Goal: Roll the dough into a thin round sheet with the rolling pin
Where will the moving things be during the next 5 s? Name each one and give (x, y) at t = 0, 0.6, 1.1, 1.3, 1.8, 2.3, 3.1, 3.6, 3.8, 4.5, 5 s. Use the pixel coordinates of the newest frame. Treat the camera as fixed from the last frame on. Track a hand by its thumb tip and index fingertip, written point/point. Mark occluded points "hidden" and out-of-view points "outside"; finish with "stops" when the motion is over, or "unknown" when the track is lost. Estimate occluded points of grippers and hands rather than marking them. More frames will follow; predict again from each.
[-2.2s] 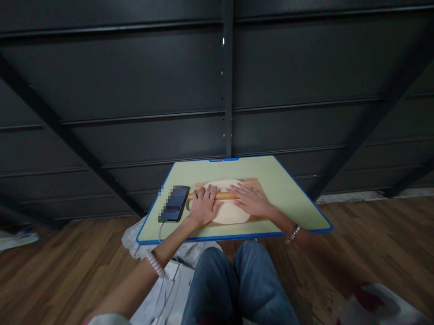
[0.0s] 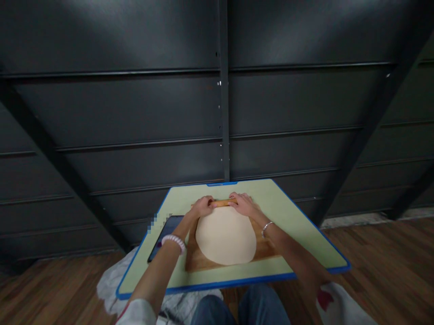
wooden rolling pin: (221, 203) (221, 201) (221, 203) (221, 204) (219, 203) (220, 203) (228, 222) stops
left hand: (214, 204)/(215, 203) (215, 204)/(215, 206) (215, 207)/(220, 205) (215, 205)/(216, 204) (217, 206)/(217, 205) (210, 202)/(210, 198) (219, 249)/(220, 232) (211, 267)/(213, 246) (206, 264)/(209, 246) (202, 259)/(206, 243) (205, 262)/(205, 244)
right hand: (230, 203)/(230, 199) (231, 201)/(230, 199) (232, 202)/(229, 201) (231, 202)/(228, 202) (233, 201)/(231, 203) (237, 196)/(235, 198) (246, 240)/(245, 223) (261, 251)/(255, 236) (269, 241)/(266, 230) (270, 242)/(266, 231) (267, 236)/(265, 223)

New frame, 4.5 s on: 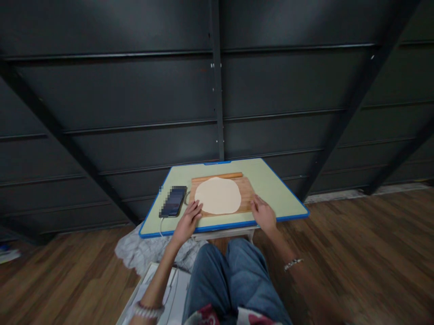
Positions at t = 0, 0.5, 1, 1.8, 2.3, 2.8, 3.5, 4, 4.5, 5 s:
flat round dough sheet: (218, 196) (218, 196) (218, 196) (217, 192) (218, 182) (217, 201) (223, 197) (222, 201) (221, 199) (219, 203)
left hand: (201, 214)/(203, 205) (203, 215)/(203, 205) (204, 214)/(204, 206) (223, 212)/(221, 196) (215, 181)/(218, 181) (221, 171)/(222, 179) (204, 175)/(207, 179) (203, 188)/(203, 189) (208, 185)/(210, 187) (199, 185)/(214, 199)
right hand: (253, 202)/(251, 196) (251, 198)/(251, 190) (245, 203)/(243, 193) (228, 200)/(223, 199) (224, 173)/(221, 174) (236, 191)/(230, 194) (247, 178)/(246, 184) (235, 180)/(233, 182) (232, 179)/(229, 180) (219, 174)/(216, 175)

